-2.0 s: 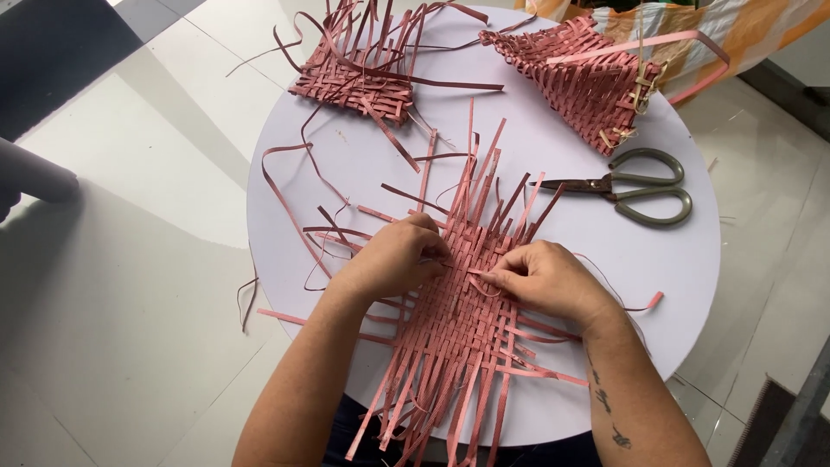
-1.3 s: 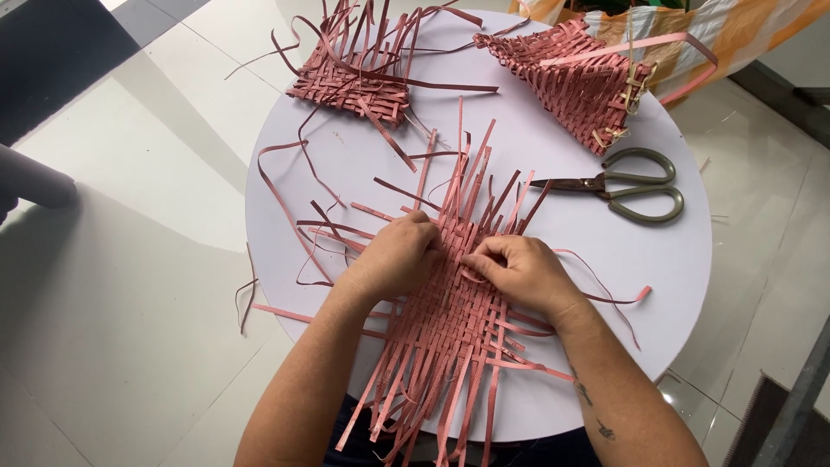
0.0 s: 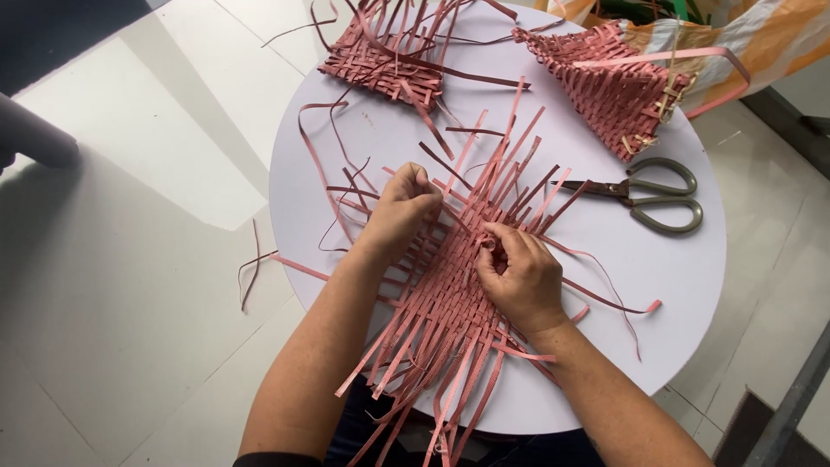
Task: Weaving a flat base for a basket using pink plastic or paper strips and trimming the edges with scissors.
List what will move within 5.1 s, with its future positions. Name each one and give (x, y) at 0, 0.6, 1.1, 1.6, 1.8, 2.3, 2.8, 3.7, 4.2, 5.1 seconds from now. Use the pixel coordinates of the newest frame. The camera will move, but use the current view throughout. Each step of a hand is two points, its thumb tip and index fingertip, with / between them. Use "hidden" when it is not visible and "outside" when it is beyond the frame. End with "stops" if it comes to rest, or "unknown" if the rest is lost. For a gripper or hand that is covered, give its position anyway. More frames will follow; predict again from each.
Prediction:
flat pink woven basket base: (459, 278) (459, 268) (463, 269) (463, 273) (466, 274) (470, 273) (470, 280) (459, 295) (463, 295) (468, 285)
scissors with olive handles: (626, 192) (626, 192) (626, 192) (626, 192) (626, 192) (623, 191) (625, 194) (559, 265) (555, 252) (557, 232)
short pink strip offcut: (447, 210) (449, 213) (457, 232) (450, 230) (451, 231) (445, 229) (445, 232) (444, 229) (449, 238) (444, 224)
left hand: (440, 203)/(428, 187) (452, 187)/(448, 185) (451, 231)/(449, 226) (440, 222)/(440, 213) (444, 226)/(444, 213) (433, 225)/(443, 218) (437, 229)/(446, 218) (456, 236)/(449, 230) (462, 242)/(447, 238) (462, 233)/(454, 226)
right hand: (487, 252)/(485, 229) (498, 256)/(485, 246) (494, 260)/(479, 251) (492, 259)/(477, 249) (506, 252)/(488, 240) (679, 217)/(676, 185) (668, 224)/(657, 199) (546, 326)/(593, 261) (569, 289)/(580, 240) (573, 239)/(607, 223)

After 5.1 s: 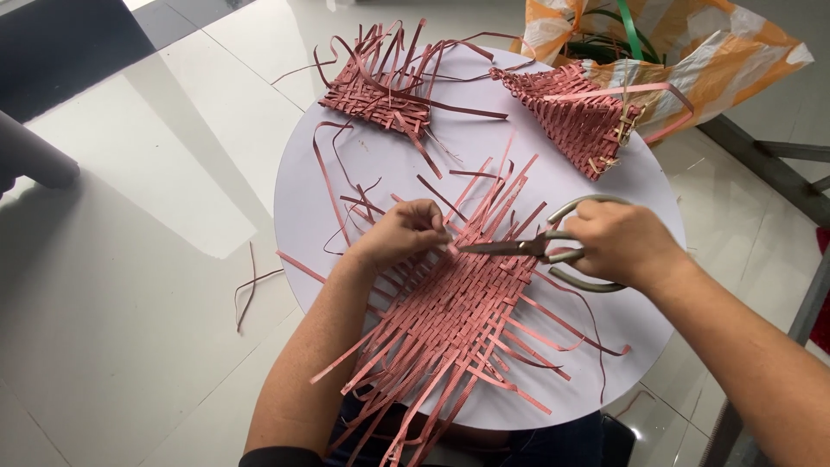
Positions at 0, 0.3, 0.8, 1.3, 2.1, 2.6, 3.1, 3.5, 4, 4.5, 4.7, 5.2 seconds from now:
flat pink woven basket base: (462, 292) (463, 297) (463, 297) (473, 293) (501, 270) (496, 268) (495, 271) (499, 269) (510, 264) (507, 256) (501, 257) (487, 266)
scissors with olive handles: (541, 246) (622, 221) (607, 235) (612, 227) stops
short pink strip offcut: (438, 239) (386, 188) (253, 158) (230, 260) hidden hidden hidden hidden hidden hidden hidden hidden
left hand: (455, 247)/(448, 240) (414, 185)/(404, 178) (267, 146)/(235, 134) (245, 257)/(221, 244) (429, 261)/(443, 265) (490, 260)/(493, 247) (485, 261)/(489, 245) (490, 253)/(497, 243) (470, 249)/(473, 246) (437, 217)/(430, 220) (479, 284)/(442, 282) (478, 305)/(429, 278)
right hand: (554, 251)/(583, 236) (614, 252)/(647, 231) (583, 270)/(593, 249) (504, 337)/(496, 304) (542, 241)/(543, 237) (513, 256)/(513, 245) (508, 255)/(505, 243) (552, 233)/(552, 229) (580, 268)/(586, 261) (597, 257)/(603, 257) (505, 268)/(497, 260) (464, 251)/(432, 231)

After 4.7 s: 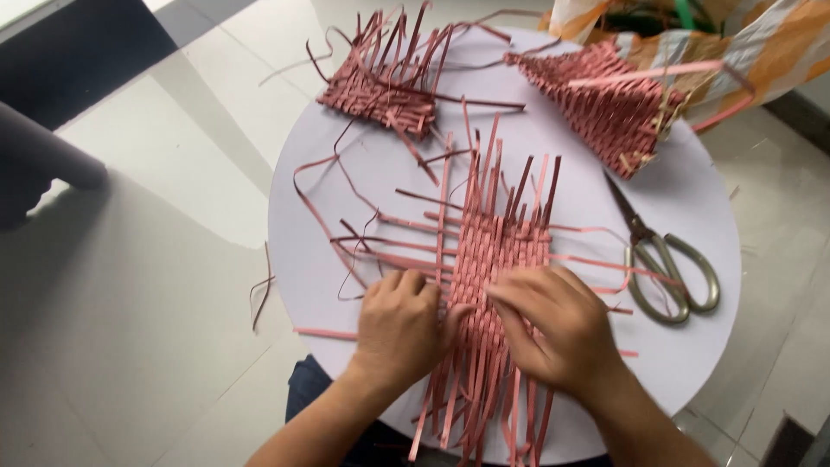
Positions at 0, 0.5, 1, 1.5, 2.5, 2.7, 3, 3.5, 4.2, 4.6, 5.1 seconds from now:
left hand: (474, 306)/(434, 302) (474, 328)/(420, 297) (470, 327)/(431, 311) (470, 325)/(437, 318) (477, 278)/(489, 269) (483, 279)/(490, 271) (500, 292)/(506, 265) (509, 291)/(518, 281) (514, 296)/(524, 280) (515, 299)/(520, 278) (509, 292)/(527, 283)
right hand: (495, 297)/(485, 288) (462, 265)/(426, 243) (463, 266)/(441, 246) (476, 245)/(458, 233) (541, 245)/(544, 235) (523, 264)/(519, 257) (607, 247)/(613, 250) (557, 300)/(551, 293) (548, 308)/(545, 297) (542, 309)/(538, 293) (542, 311)/(537, 291)

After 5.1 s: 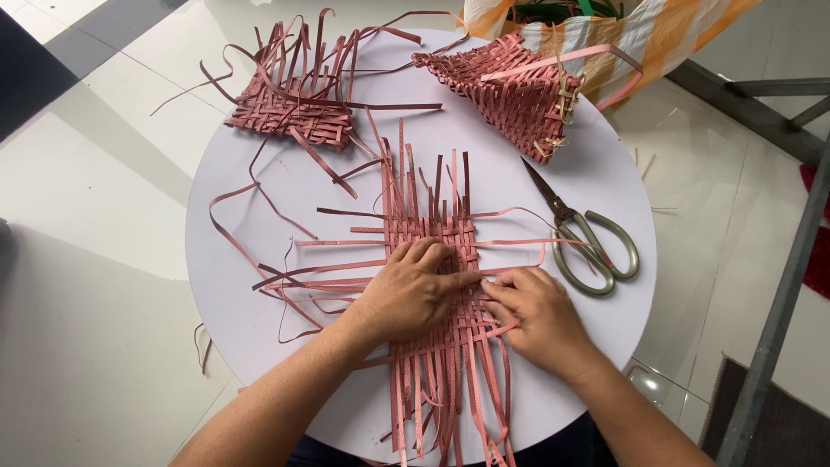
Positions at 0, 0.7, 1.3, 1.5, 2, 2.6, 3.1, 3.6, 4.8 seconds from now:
flat pink woven basket base: (434, 285) (439, 281) (442, 278) (441, 277) (438, 279) (388, 272) (440, 286) (434, 286) (432, 285)
left hand: (454, 289)/(472, 277) (462, 288)/(483, 269) (461, 290)/(484, 266) (461, 290)/(485, 265) (459, 290)/(483, 263) (408, 280)/(426, 257) (445, 303)/(472, 289) (445, 300)/(483, 282) (444, 303)/(482, 284)
right hand: (489, 302)/(482, 284) (473, 332)/(486, 304) (478, 336)/(492, 305) (478, 335)/(488, 307) (476, 333)/(484, 300) (429, 308)/(433, 278) (553, 282)/(553, 269) (536, 285)/(535, 279) (501, 294)/(496, 281)

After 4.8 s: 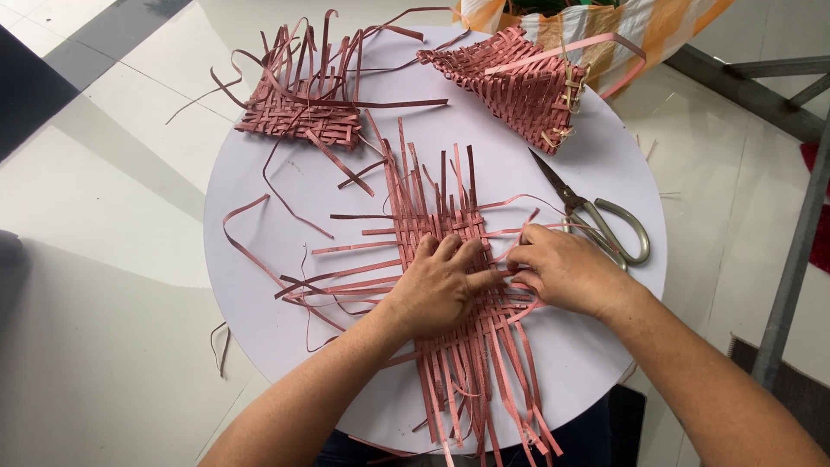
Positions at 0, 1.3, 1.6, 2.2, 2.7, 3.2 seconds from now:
left hand: (465, 293)/(501, 272) (461, 294)/(497, 284) (465, 285)/(479, 256) (466, 275)/(482, 247) stops
right hand: (519, 282)/(513, 270) (499, 272)/(493, 279) (496, 269)/(495, 270) (503, 271)/(508, 279) stops

